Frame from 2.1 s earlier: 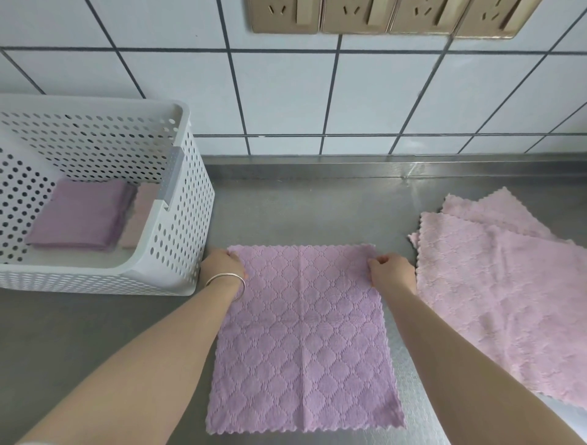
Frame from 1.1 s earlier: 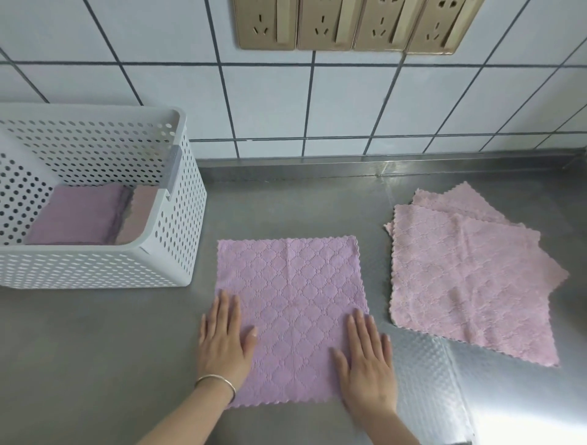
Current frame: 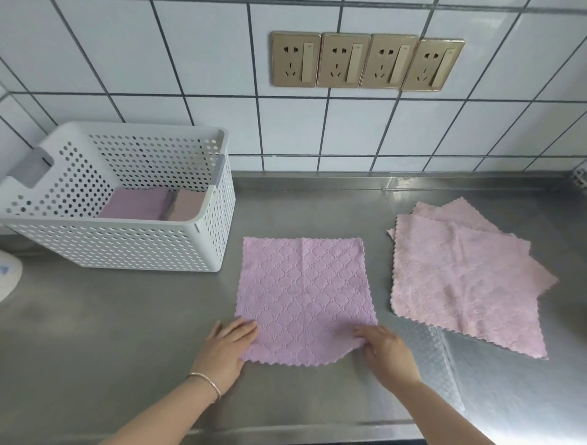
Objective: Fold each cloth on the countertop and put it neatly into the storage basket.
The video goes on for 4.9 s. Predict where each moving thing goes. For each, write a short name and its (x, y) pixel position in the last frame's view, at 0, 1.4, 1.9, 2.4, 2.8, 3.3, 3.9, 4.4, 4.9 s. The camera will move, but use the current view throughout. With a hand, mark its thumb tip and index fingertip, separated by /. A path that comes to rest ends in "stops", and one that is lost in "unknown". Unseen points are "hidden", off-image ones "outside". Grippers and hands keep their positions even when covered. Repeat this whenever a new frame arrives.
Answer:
purple and grey cloth: (305, 299) (310, 318) (309, 318) (308, 316) (309, 315) (308, 315) (308, 315) (308, 315) (316, 316)
left hand: (233, 380)/(253, 343) (252, 288)/(254, 290) (250, 288)/(241, 285) (245, 283)/(243, 292) (242, 302)/(253, 292) (280, 320)/(281, 298) (283, 330)/(278, 299) (314, 343)/(305, 304) (321, 363)/(318, 298)
right hand: (369, 340)/(353, 338) (366, 293)/(364, 299) (364, 286)/(361, 290) (369, 284)/(377, 291) (374, 298)/(378, 302) (336, 321)/(331, 303) (342, 335)/(353, 310) (368, 322)/(377, 300) (371, 324)/(370, 323)

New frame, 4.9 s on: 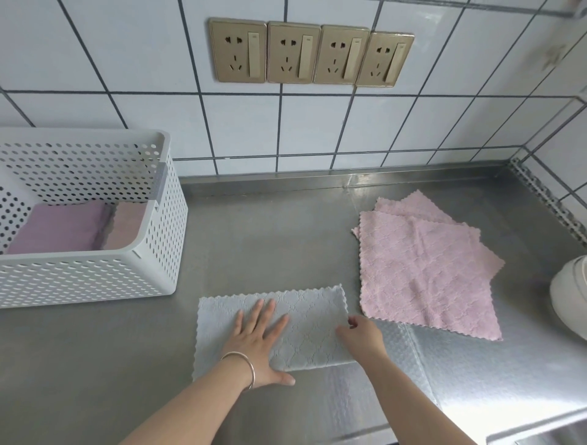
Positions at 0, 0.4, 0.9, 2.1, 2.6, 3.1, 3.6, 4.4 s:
purple and grey cloth: (286, 330) (247, 327) (241, 330) (235, 334) (235, 334) (235, 334) (239, 348) (79, 215)
left hand: (295, 380)/(287, 310) (303, 294)/(305, 311) (217, 308)/(215, 324) (204, 319)/(185, 305) (237, 344)/(227, 311) (239, 346)/(229, 312) (213, 345)/(210, 356) outside
right hand: (343, 331)/(342, 330) (307, 311)/(306, 301) (269, 390)/(256, 328) (252, 382)/(248, 333) (249, 327)/(259, 297) (249, 330)/(259, 305) (270, 331)/(279, 334) (177, 172)/(165, 206)

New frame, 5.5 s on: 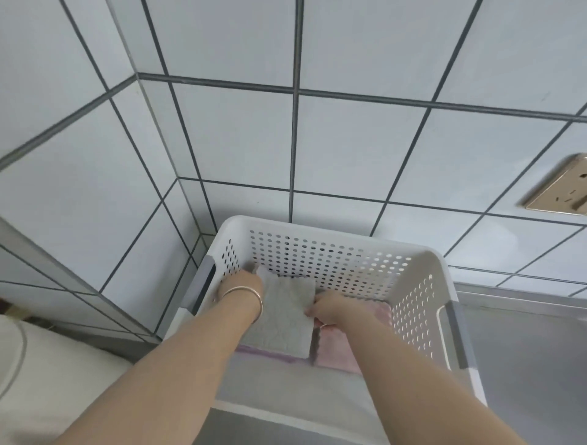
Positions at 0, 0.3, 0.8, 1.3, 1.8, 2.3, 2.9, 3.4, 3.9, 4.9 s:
left hand: (250, 270)/(245, 286) (243, 285)/(239, 285) (248, 283)/(240, 284) (321, 274)/(323, 268) outside outside outside outside outside outside
right hand: (312, 313)/(309, 316) (307, 315)/(310, 317) (300, 313)/(309, 317) (346, 284)/(343, 285) outside outside outside outside outside outside

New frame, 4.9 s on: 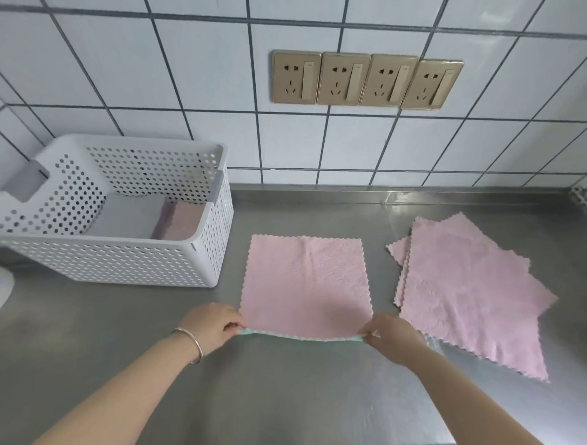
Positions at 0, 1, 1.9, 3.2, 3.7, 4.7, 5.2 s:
pink and green cloth: (306, 286) (306, 313) (305, 306) (305, 306) (305, 301) (307, 330) (306, 324)
left hand: (245, 320)/(253, 320) (243, 257)/(250, 264) (277, 281)/(268, 257) (256, 369)/(268, 344) (240, 340)/(255, 337) (243, 313)/(245, 318) (244, 297)/(246, 299)
right hand: (363, 330)/(355, 326) (361, 273)/(359, 282) (325, 285)/(336, 264) (380, 367)/(361, 341) (369, 363)/(360, 358) (364, 313)/(376, 323) (359, 293)/(358, 296)

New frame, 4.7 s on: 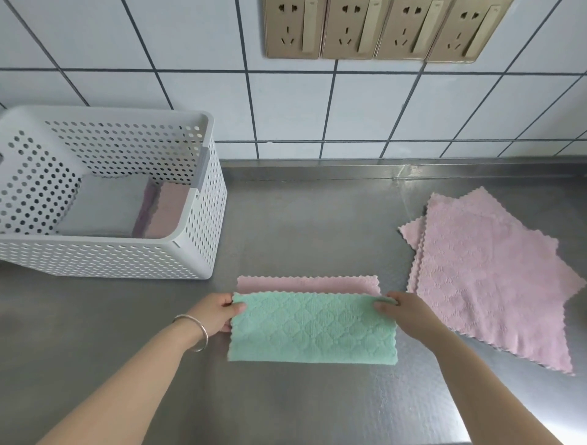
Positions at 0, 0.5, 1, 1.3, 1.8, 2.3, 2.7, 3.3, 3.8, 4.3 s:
pink and green cloth: (313, 323) (311, 315) (311, 314) (311, 313) (310, 312) (310, 312) (312, 313) (290, 310) (281, 310) (271, 311)
left hand: (242, 307)/(244, 311) (243, 288)/(245, 289) (243, 284)/(238, 297) (244, 284)/(237, 297) (293, 330)/(293, 303) (279, 322)/(268, 302) (331, 330)/(331, 294) (338, 294)/(334, 294) (263, 293)/(259, 276) (246, 294)/(238, 282)
right hand: (376, 305)/(390, 316) (370, 281)/(369, 284) (367, 278)/(370, 284) (367, 278)/(377, 283) (318, 331)/(321, 308) (355, 326)/(371, 297) (380, 322)/(378, 321) (354, 322)/(351, 312) (301, 369)/(294, 310) (297, 369)/(285, 317)

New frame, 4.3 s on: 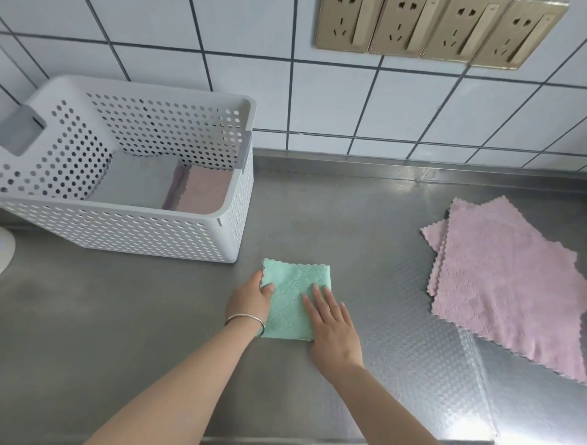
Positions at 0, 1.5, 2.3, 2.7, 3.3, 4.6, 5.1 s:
pink and green cloth: (292, 300) (295, 303) (295, 303) (293, 304) (304, 321) (146, 124) (196, 168)
left hand: (269, 281)/(261, 269) (294, 308)/(288, 277) (284, 301)/(278, 280) (259, 292)/(253, 284) (287, 303)/(276, 311) (87, 76)/(104, 107) (158, 143)/(162, 163)
right hand: (316, 358)/(306, 306) (303, 301)/(318, 275) (309, 300)/(314, 278) (327, 296)/(333, 286) (329, 303)/(323, 312) (183, 115)/(182, 121) (225, 163)/(226, 171)

